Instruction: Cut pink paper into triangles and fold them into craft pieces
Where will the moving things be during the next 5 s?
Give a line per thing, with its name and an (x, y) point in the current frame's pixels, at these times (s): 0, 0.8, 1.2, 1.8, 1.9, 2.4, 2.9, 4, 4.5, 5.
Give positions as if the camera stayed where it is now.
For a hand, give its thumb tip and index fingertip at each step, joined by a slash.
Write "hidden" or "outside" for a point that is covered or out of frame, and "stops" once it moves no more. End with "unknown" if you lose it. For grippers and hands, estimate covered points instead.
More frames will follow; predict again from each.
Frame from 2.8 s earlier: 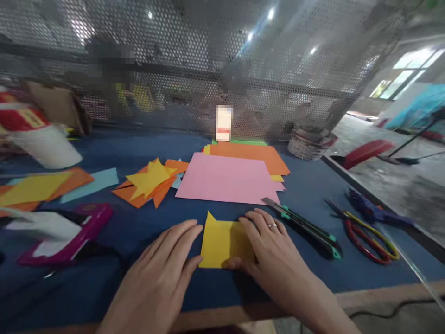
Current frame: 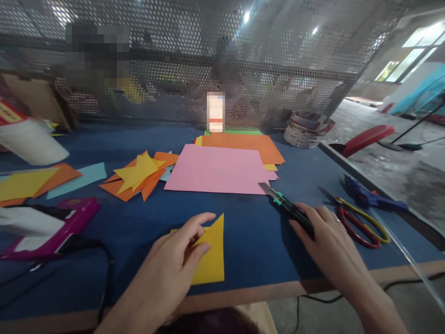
yellow paper sheet: (207, 253) (209, 255) (209, 257) (206, 265) (205, 266) (205, 267) (205, 268) (202, 266) stops
black and green utility knife: (291, 210) (276, 290) (273, 309) (274, 326) (273, 329) (270, 333) outside outside outside outside
left hand: (202, 242)/(213, 219) (207, 239)/(210, 223) (208, 250)/(224, 223) (212, 271)/(236, 258) (212, 274)/(236, 257) unknown
right hand: (294, 219)/(294, 206) (289, 307)/(277, 276) (292, 333)/(273, 297) outside/(266, 299) outside/(265, 304) outside/(259, 301) outside/(249, 312) outside/(241, 311) outside/(239, 314) outside/(234, 315)

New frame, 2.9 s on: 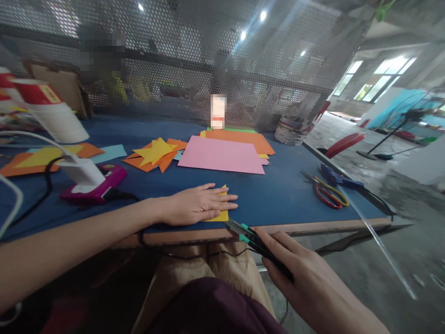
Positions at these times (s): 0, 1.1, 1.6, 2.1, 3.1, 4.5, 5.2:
black and green utility knife: (259, 246) (251, 248) (249, 249) (245, 250) (235, 248) (222, 250) (211, 248)
right hand: (269, 256)/(249, 230) (261, 257)/(244, 230) (260, 259)/(243, 232) (254, 260)/(240, 231) (245, 261)/(232, 228) (233, 263)/(221, 233) (224, 262)/(210, 231)

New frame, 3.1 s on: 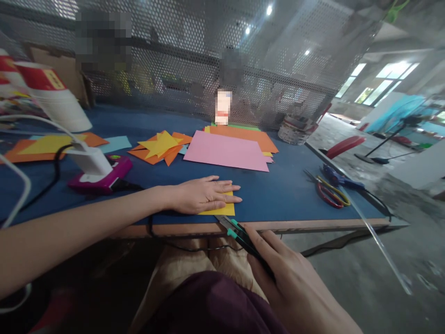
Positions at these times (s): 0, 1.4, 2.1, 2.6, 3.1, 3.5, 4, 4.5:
black and green utility knife: (245, 242) (234, 243) (224, 241) (222, 243) (215, 243) (241, 240) (291, 179) (287, 174)
left hand: (225, 206)/(241, 202) (227, 207)/(242, 203) (226, 207)/(241, 202) (227, 206)/(241, 202) (227, 206)/(242, 201) (228, 203)/(242, 198) (223, 207)/(212, 194) (209, 167)/(209, 167)
right hand: (254, 255)/(240, 224) (242, 257)/(230, 228) (234, 255)/(219, 225) (232, 257)/(217, 227) (226, 259)/(212, 225) (253, 254)/(236, 222) (295, 185)/(294, 173) (292, 181)/(292, 170)

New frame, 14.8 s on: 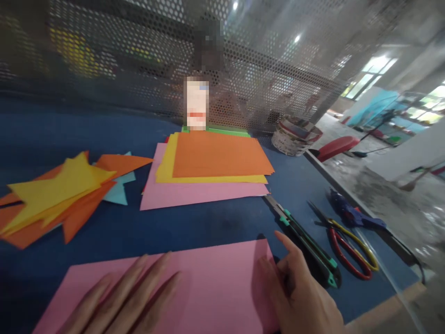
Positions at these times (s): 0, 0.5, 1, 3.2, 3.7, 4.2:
pink paper sheet: (177, 292) (184, 293) (182, 305) (182, 310) (185, 301) (185, 306)

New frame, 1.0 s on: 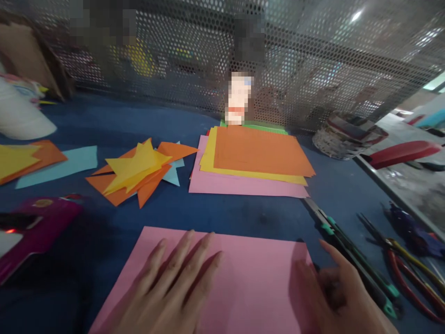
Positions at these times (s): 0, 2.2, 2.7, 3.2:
pink paper sheet: (222, 283) (226, 287) (231, 280) (231, 284)
left hand: (187, 297)/(220, 256) (200, 312)/(224, 260) (182, 314)/(189, 253) outside/(164, 269)
right hand: (303, 260)/(321, 242) (229, 303)/(217, 289) unknown

